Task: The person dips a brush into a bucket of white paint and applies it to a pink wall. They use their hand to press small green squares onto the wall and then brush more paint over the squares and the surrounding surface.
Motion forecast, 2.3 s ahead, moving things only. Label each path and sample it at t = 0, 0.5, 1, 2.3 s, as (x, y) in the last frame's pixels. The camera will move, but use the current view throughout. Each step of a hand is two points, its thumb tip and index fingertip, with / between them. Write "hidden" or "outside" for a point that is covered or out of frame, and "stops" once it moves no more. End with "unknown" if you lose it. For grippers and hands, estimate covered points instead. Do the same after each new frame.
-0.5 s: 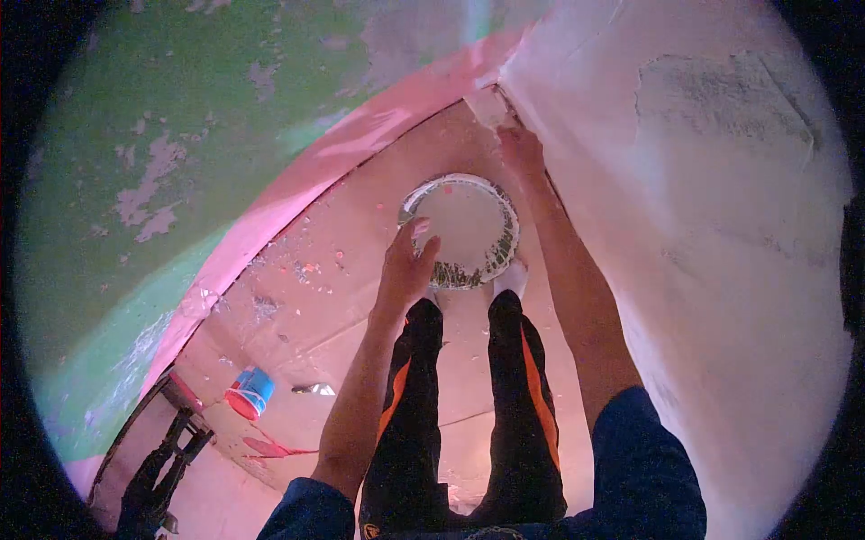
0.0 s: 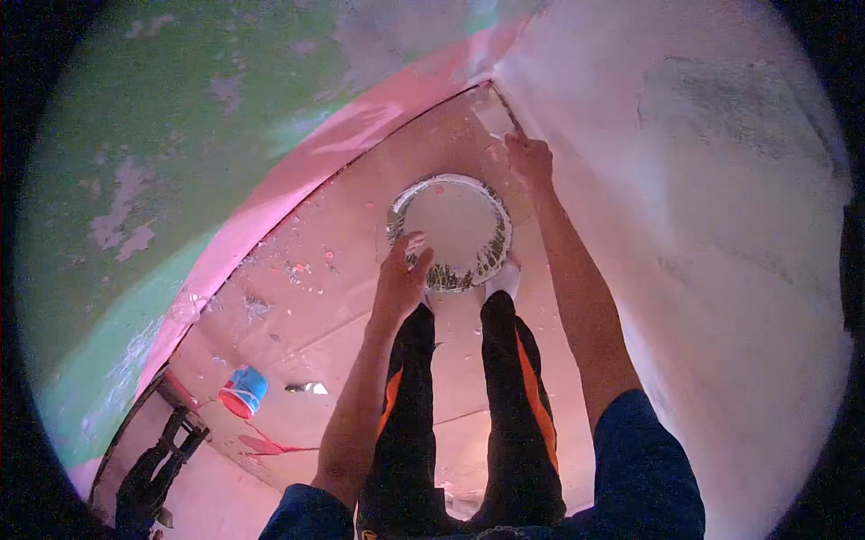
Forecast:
wide paintbrush: (497, 121) (490, 68) (503, 107) (506, 67)
left hand: (427, 250)/(419, 236) (446, 266)/(442, 254) (453, 273)/(448, 261) (463, 259)/(457, 240)
right hand: (509, 133)/(505, 146) (507, 87)/(501, 97) (512, 129)/(512, 138) (507, 94)/(506, 101)

